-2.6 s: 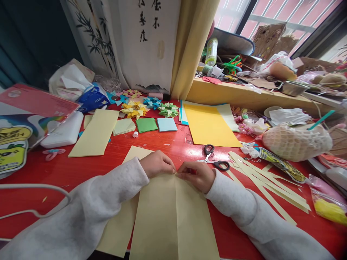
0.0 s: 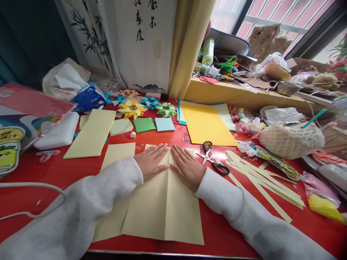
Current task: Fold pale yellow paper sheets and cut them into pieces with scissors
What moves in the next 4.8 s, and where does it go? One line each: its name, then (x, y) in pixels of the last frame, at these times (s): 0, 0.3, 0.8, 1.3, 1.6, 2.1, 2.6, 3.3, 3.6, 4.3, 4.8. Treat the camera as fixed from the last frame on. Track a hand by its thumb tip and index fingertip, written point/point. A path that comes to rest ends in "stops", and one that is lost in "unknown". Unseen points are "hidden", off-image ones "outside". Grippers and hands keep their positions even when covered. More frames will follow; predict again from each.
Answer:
pale yellow creased paper sheet: (167, 189) (166, 189) (169, 180) (169, 181) (171, 180) (172, 181) (172, 182) (170, 175) stops
left hand: (168, 166)/(168, 148) (166, 164)/(161, 145) (163, 147)/(160, 139) unknown

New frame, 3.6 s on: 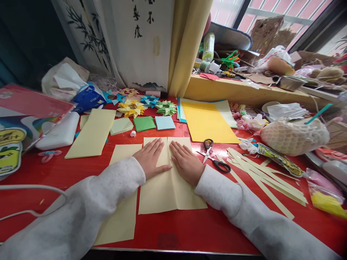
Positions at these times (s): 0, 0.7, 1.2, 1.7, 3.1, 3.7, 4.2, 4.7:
pale yellow creased paper sheet: (172, 174) (173, 174) (173, 174) (170, 166) (171, 167) (168, 161) (166, 161) (163, 162)
left hand: (171, 167)/(164, 143) (173, 166)/(163, 144) (172, 166)/(162, 144) (171, 172)/(164, 145) (174, 171)/(162, 146) (171, 173)/(165, 147) stops

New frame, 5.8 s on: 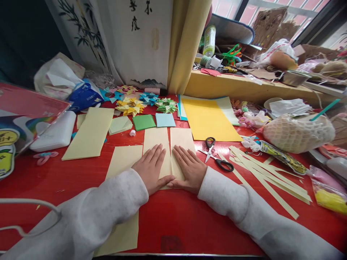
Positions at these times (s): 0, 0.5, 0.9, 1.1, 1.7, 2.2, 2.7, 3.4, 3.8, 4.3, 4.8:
pale yellow creased paper sheet: (163, 157) (158, 157) (154, 156) (154, 156) (149, 157) (154, 167) (155, 166) (168, 180) (170, 185) (171, 135) (170, 142)
pale yellow paper half-sheet: (183, 153) (183, 153) (182, 153) (183, 154) (184, 155) (185, 157) (182, 159) (173, 213) (195, 210) hidden hidden
pale yellow paper half-sheet: (123, 225) (123, 225) (123, 225) (123, 225) (123, 225) (123, 225) (118, 218) (158, 194) (177, 189) hidden hidden
right hand: (168, 182)/(174, 150) (168, 187)/(174, 149) (171, 191)/(173, 151) (171, 192)/(173, 151) unknown

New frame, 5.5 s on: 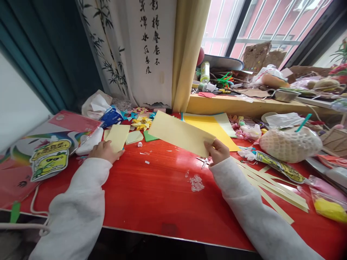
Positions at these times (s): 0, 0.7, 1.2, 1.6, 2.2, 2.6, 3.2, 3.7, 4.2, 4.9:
pale yellow creased paper sheet: (182, 134) (186, 131) (181, 141) (165, 163) (165, 163) (162, 170) (169, 154) (168, 157) (171, 155) (171, 153)
stack of pale yellow paper strips: (116, 139) (108, 129) (165, 164) (166, 167) (166, 167) (163, 174) (167, 157) (166, 160) (169, 157) (170, 154)
left hand: (123, 149)/(112, 141) (105, 145)/(102, 133) (149, 175)/(153, 166) (147, 171)/(142, 155) (149, 180)/(146, 157) (151, 182)/(146, 162) (149, 157)/(148, 153) (144, 155)/(147, 142) (145, 153)/(153, 145) (146, 153)/(154, 143)
right hand: (205, 142)/(203, 138) (208, 140)/(207, 136) (207, 146)/(205, 143) (184, 158)/(185, 152) (183, 158)/(182, 156) (183, 166)/(183, 157) (186, 158)/(192, 141) (186, 162)/(194, 136) (189, 155)/(189, 143) (192, 152)/(187, 142)

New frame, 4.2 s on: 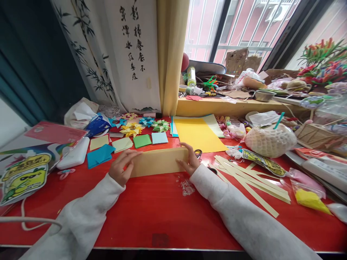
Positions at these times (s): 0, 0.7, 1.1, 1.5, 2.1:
pale yellow creased paper sheet: (158, 162) (159, 160) (159, 159) (160, 160) (108, 130)
stack of pale yellow paper strips: (158, 163) (159, 160) (159, 160) (160, 161) (108, 130)
left hand: (133, 161)/(141, 153) (134, 161)/(142, 151) (135, 161)/(143, 151) (134, 161)/(141, 152) (86, 149)/(84, 147)

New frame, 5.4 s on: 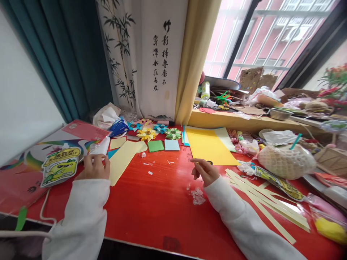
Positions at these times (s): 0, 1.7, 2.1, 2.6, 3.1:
left hand: (110, 159)/(104, 158) (195, 139)/(193, 146) (206, 143)/(206, 139) stops
right hand: (198, 162)/(193, 160) (233, 137)/(230, 137) (241, 133)/(235, 133) (240, 128)/(236, 127) (233, 132)/(232, 128)

